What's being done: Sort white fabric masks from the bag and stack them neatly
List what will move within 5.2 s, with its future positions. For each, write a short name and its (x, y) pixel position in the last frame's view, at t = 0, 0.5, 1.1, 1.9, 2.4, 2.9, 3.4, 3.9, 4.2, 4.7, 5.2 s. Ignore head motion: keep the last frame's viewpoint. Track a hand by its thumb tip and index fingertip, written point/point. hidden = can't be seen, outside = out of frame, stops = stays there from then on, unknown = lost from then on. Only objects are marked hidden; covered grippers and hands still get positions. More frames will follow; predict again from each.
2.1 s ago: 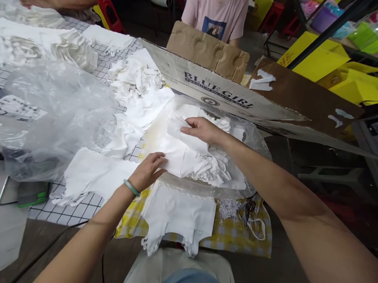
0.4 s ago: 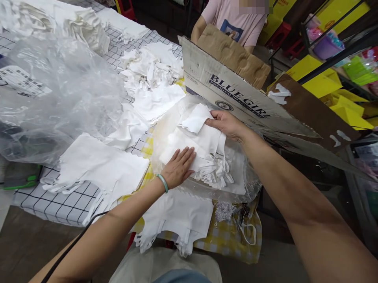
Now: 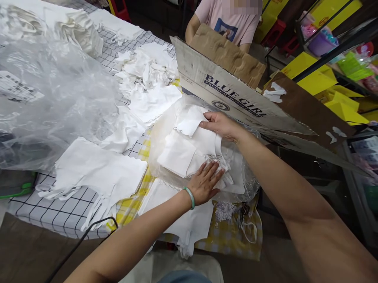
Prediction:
bundle of white fabric pieces: (193, 122) (178, 155) (197, 145) (196, 150) stops
white strapped garment: (100, 171) (100, 171) (100, 171) (100, 171) (100, 171) (100, 171) (100, 171) (102, 176) (86, 188) outside (173, 254)
left hand: (220, 190)/(224, 170) (150, 147)/(164, 148) (194, 145)/(195, 133) (204, 159)/(199, 137) (117, 222)/(117, 200) (52, 191)/(52, 183) (74, 154)/(73, 149) (77, 154)/(68, 149) (48, 165)/(42, 163) outside (147, 227)/(142, 223)
right hand: (198, 124)/(199, 124) (175, 157)/(170, 152) (190, 123)/(189, 118) (195, 128)/(199, 118) (220, 225)/(219, 220) (151, 216)/(148, 215) (135, 179)/(136, 177) (132, 178)/(133, 176) (121, 183)/(128, 192) outside (219, 247)/(216, 233)

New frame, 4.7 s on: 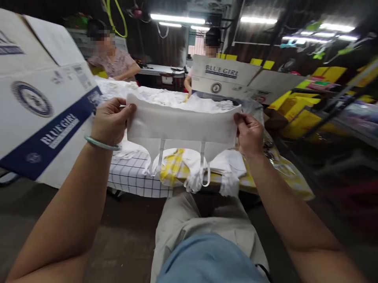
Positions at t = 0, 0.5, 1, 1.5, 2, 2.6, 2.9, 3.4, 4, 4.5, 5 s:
white strapped garment: (183, 128) (219, 160) (214, 157) (218, 159) stops
white strapped garment: hidden (153, 143) (153, 143) (153, 143) (153, 143) (153, 143) (153, 143) (154, 140) (147, 136) (152, 141) (151, 140)
left hand: (137, 106)/(130, 106) (194, 143)/(190, 143) (193, 146)/(190, 144) (202, 151)/(200, 144) (203, 151)/(202, 145) (133, 135)/(128, 130) (135, 132)/(134, 130) (137, 131)/(136, 130) (124, 128)/(125, 128) (130, 128)/(129, 127) (130, 126)/(130, 128)
right hand: (236, 114)/(232, 116) (252, 151)/(247, 152) (242, 155)/(241, 155) (230, 157)/(232, 151) (209, 185)/(205, 182) (174, 139)/(178, 139) (174, 140)/(174, 141) (171, 138)/(173, 139) (166, 129)/(166, 134) (172, 134)/(171, 137) (171, 132)/(170, 136)

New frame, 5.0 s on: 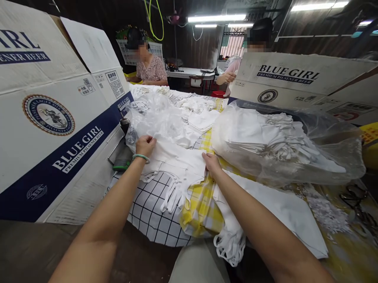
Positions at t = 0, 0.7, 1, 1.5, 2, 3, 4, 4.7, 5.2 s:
white strapped garment: (177, 161) (264, 243) hidden (299, 243) (273, 213) (270, 211) stops
left hand: (156, 139)/(155, 141) (132, 130)/(122, 132) (244, 212)/(225, 202) (244, 188)/(233, 182) (237, 180)/(231, 175) (237, 238)/(237, 233) (181, 197)/(184, 193) (158, 149)/(155, 147) (159, 144)/(157, 144)
right hand: (202, 152)/(199, 155) outside unknown

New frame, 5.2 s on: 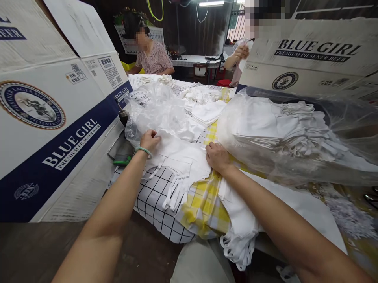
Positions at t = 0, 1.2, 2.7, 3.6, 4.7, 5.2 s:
white strapped garment: (180, 156) (228, 174) (276, 203) (285, 212) stops
left hand: (161, 138)/(158, 137) (86, 66)/(98, 74) (243, 171)/(241, 160) (314, 221)/(309, 202) (327, 222)/(322, 203) (161, 141)/(158, 138)
right hand: (210, 153)/(207, 153) (368, 143)/(344, 121) (337, 218)/(336, 204) outside unknown

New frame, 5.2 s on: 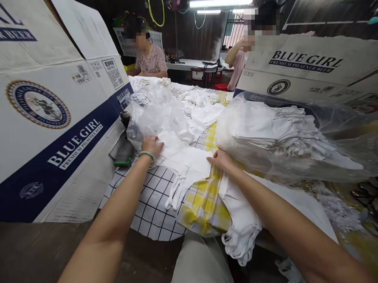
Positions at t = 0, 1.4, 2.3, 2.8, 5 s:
stack of white strapped garments: (278, 208) (278, 208) (278, 208) (278, 208) outside
white strapped garment: (184, 159) (184, 153) (300, 171) (322, 235) hidden
left hand: (161, 143)/(158, 140) (164, 134)/(163, 135) (148, 73)/(141, 82) unknown
right hand: (208, 159)/(213, 159) (212, 156)/(210, 155) outside/(357, 108) outside outside

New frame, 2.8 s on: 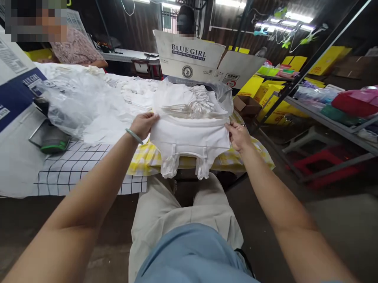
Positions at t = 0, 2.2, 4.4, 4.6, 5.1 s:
stack of white strapped garments: (187, 160) (190, 80) (181, 106) (187, 105) (191, 98)
right hand: (223, 123)/(223, 122) (217, 32)/(210, 45) (174, 84)/(175, 87) (173, 80)/(175, 83) (158, 93)/(156, 96)

